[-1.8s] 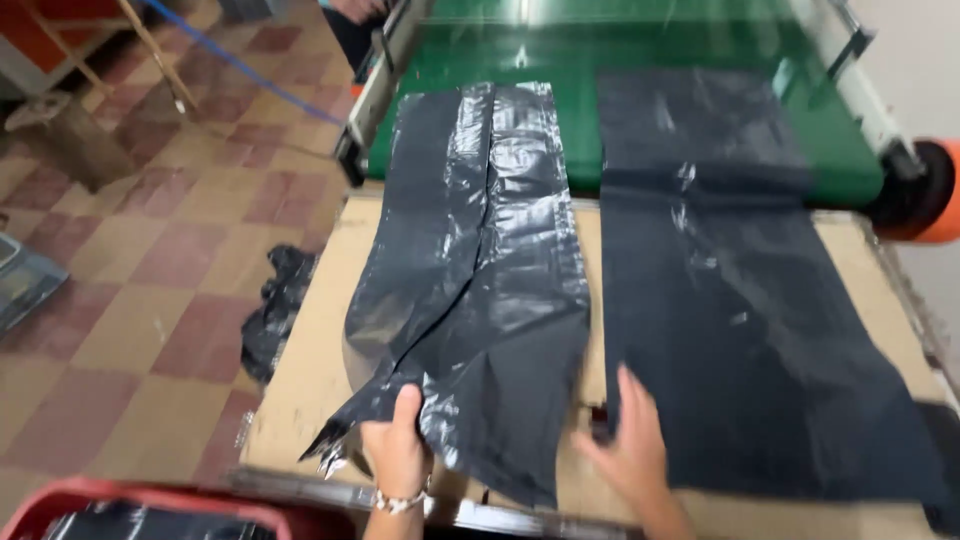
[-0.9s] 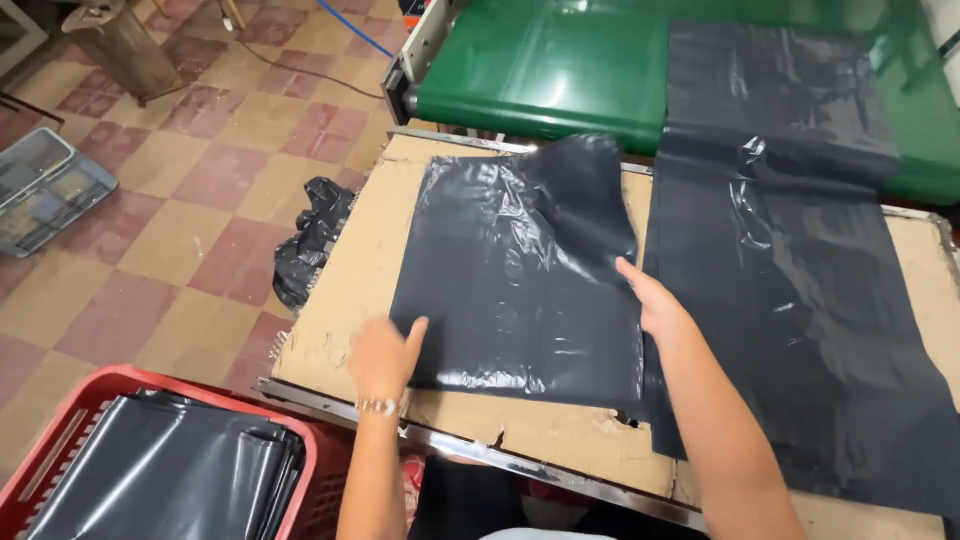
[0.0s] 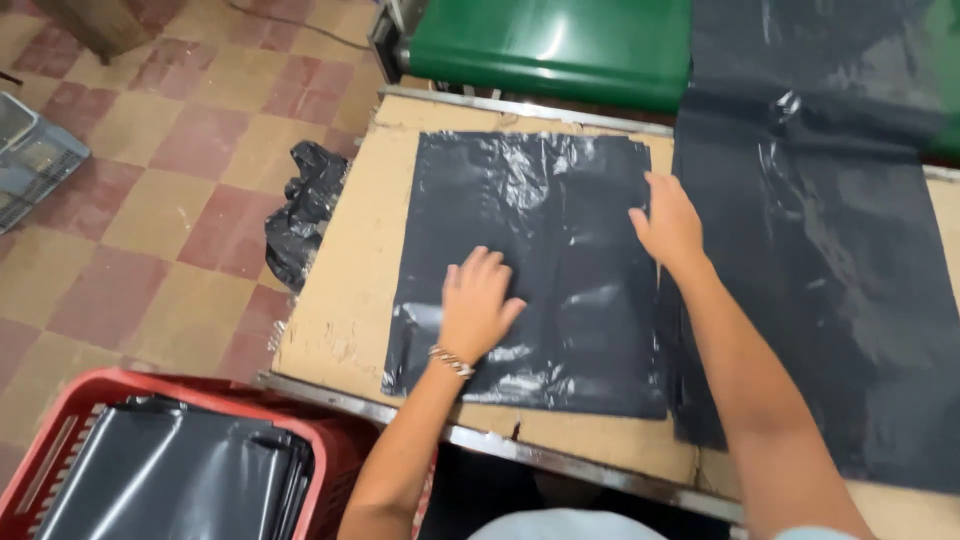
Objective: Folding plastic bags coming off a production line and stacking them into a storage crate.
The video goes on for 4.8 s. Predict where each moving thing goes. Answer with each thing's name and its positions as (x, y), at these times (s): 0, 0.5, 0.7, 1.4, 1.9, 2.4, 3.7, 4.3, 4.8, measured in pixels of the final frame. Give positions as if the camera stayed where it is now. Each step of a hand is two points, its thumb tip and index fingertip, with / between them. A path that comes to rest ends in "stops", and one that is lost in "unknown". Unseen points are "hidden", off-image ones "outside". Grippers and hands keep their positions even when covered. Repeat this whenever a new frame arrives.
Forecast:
black plastic bag: (533, 270) (535, 278) (535, 321) (531, 339) (573, 380) (578, 367) (467, 319) stops
black plastic bag: (818, 225) (818, 225) (818, 225) (818, 225) (818, 225) (818, 225) (752, 334) (750, 293) (759, 253)
left hand: (518, 303)/(505, 272) (472, 242)/(483, 240) (382, 216)/(444, 242) (438, 422)/(439, 396) (548, 406)/(536, 417) (524, 347)/(495, 343) (701, 348)/(681, 357) (670, 374)/(709, 333) (753, 349)/(772, 338)
right hand: (632, 210)/(649, 178) (597, 178)/(606, 167) (609, 272)/(609, 276) (606, 417)/(602, 400) (546, 498)/(540, 475) (660, 412)/(616, 413) unknown

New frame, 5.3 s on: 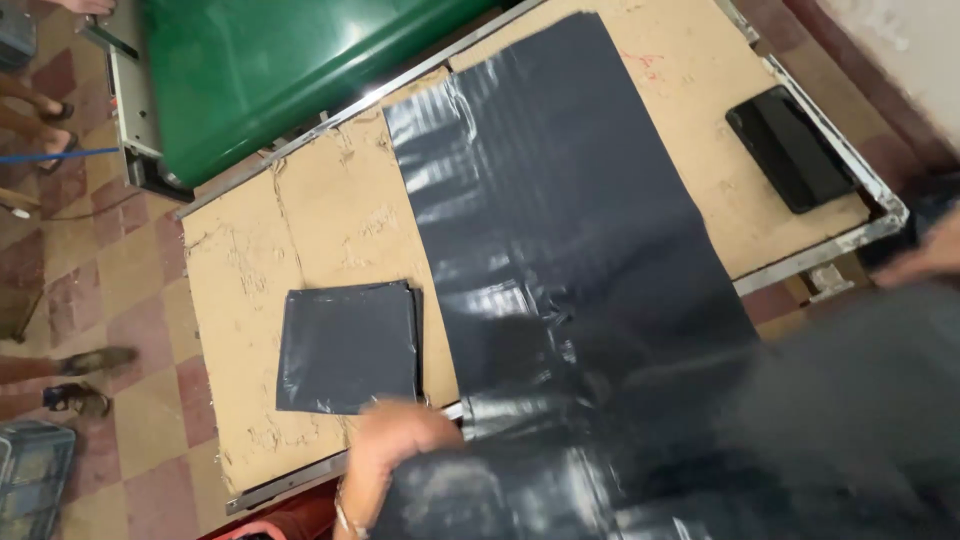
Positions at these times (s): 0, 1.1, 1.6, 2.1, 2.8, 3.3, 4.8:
black plastic bag: (350, 348) (350, 348) (350, 348) (350, 348) (350, 348) (350, 348) (393, 347)
black plastic bag: (600, 330) (533, 216) (547, 281) (554, 290) (588, 276) (666, 262) (367, 364)
left hand: (465, 462)/(468, 452) (526, 228)/(523, 216) (375, 255)/(391, 253) (553, 292)/(534, 252) (571, 359)/(559, 370) (566, 233)/(577, 248) (305, 363)/(293, 364)
right hand: (857, 140)/(872, 157) (559, 79)/(579, 72) (669, 264)/(651, 270) (533, 269)/(524, 239) (575, 379)/(565, 339) (728, 319)/(713, 312) (388, 389)/(393, 355)

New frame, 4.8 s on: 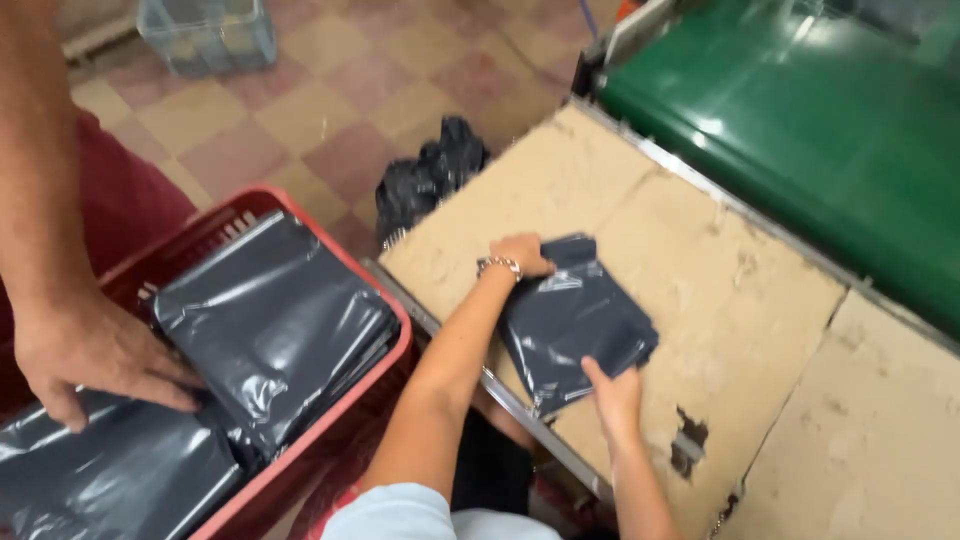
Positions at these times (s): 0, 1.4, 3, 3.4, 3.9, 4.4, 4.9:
black plastic bag: (578, 330) (269, 308) hidden hidden hidden hidden hidden
black plastic bag: (578, 322) (262, 300) hidden hidden hidden hidden hidden
left hand: (556, 267)/(537, 252) (238, 222)/(216, 229) (538, 290)/(524, 257) (650, 373)/(645, 371) stops
right hand: (583, 358)/(606, 347) (331, 306)/(313, 259) outside outside outside outside outside

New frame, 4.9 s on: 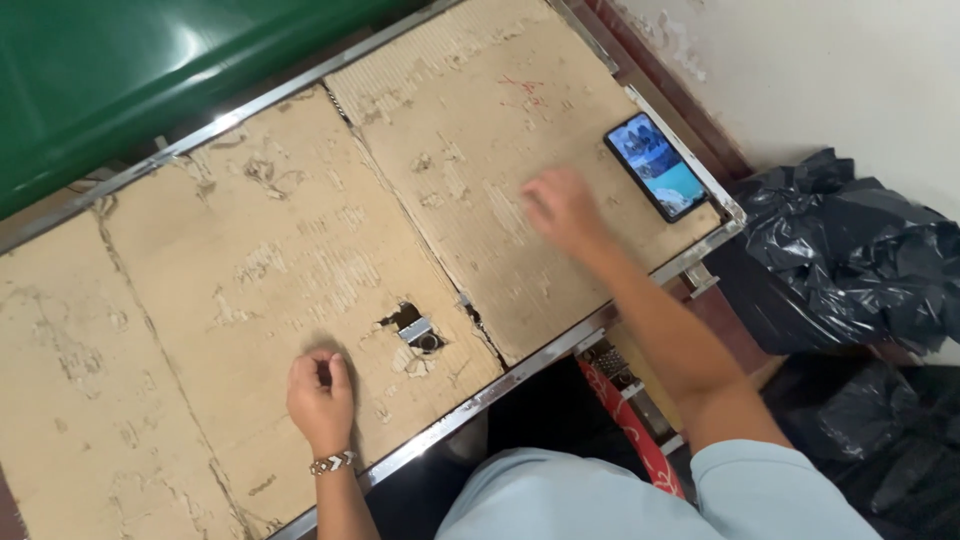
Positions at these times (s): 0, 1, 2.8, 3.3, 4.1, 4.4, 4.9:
black plastic bag: hidden outside outside (184, 315) (203, 319) (238, 301) (159, 334)
left hand: (333, 358)/(331, 362) (121, 161)/(148, 166) unknown
right hand: (527, 201)/(524, 196) (349, 46)/(356, 59) (432, 435)/(421, 426) (315, 242)/(325, 232) (285, 199)/(272, 173) (226, 148)/(209, 124) (408, 306)/(406, 281)

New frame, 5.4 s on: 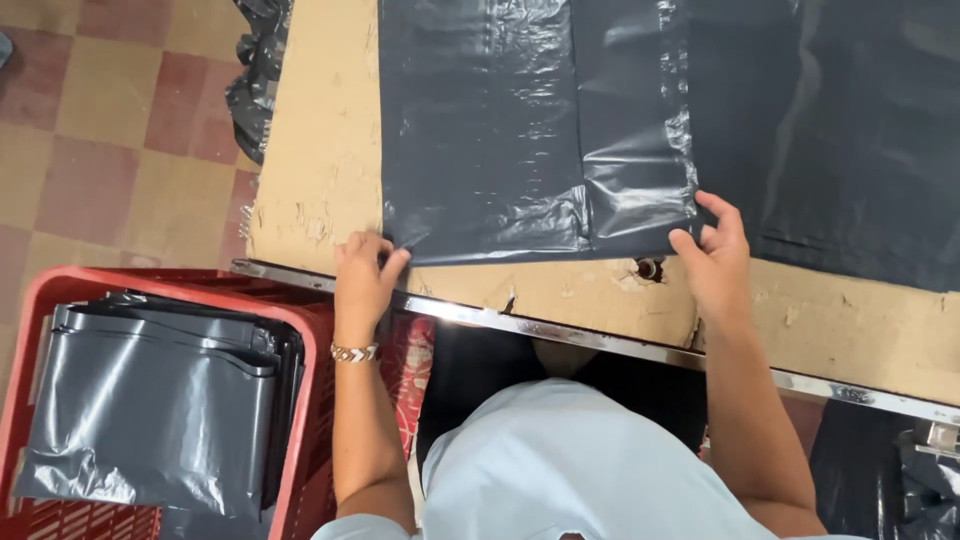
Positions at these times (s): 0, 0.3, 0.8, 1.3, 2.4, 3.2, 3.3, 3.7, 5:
black plastic bag: (537, 117) (541, 112) (541, 109) (541, 110) (540, 199) (577, 155) (581, 167) (622, 201) (480, 174)
left hand: (404, 253)/(390, 257) (395, 259)/(388, 258) (545, 137)/(527, 81) (471, 82)/(449, 66) (501, 112)/(497, 86) (474, 265)/(475, 253) (494, 291)/(490, 291) (544, 160)/(542, 193) (697, 207)/(709, 201)
right hand: (678, 241)/(701, 198) (671, 254)/(694, 217) (612, 52)/(607, 9) outside (646, 122)/(659, 110) (549, 251)/(532, 212) (540, 286)/(525, 239) (645, 284)/(639, 308) (913, 195)/outside

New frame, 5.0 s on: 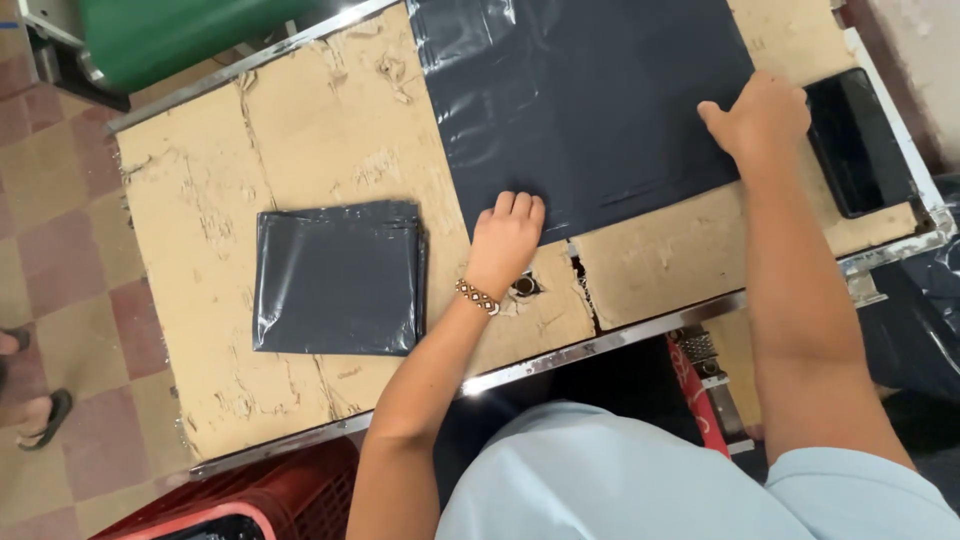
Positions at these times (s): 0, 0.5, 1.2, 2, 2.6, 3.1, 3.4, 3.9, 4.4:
black plastic bag: (585, 98) (576, 93) (605, 116) (602, 174) (607, 204) (679, 342) (624, 222) (564, 158) (562, 177)
left hand: (525, 217)/(531, 208) (540, 238)/(536, 230) (495, 284)/(500, 275) (562, 324)/(533, 305) (537, 326)/(535, 326) outside (465, 169)/(456, 133) (405, 69)/(368, 35) (474, 343)/(450, 346)
right hand: (701, 102)/(756, 93) (700, 118)/(767, 89) (787, 134)/(801, 90) (616, 290)/(621, 292) (688, 286)/(714, 254) outside (820, 59)/outside (647, 16)/outside (729, 283)/(745, 277)

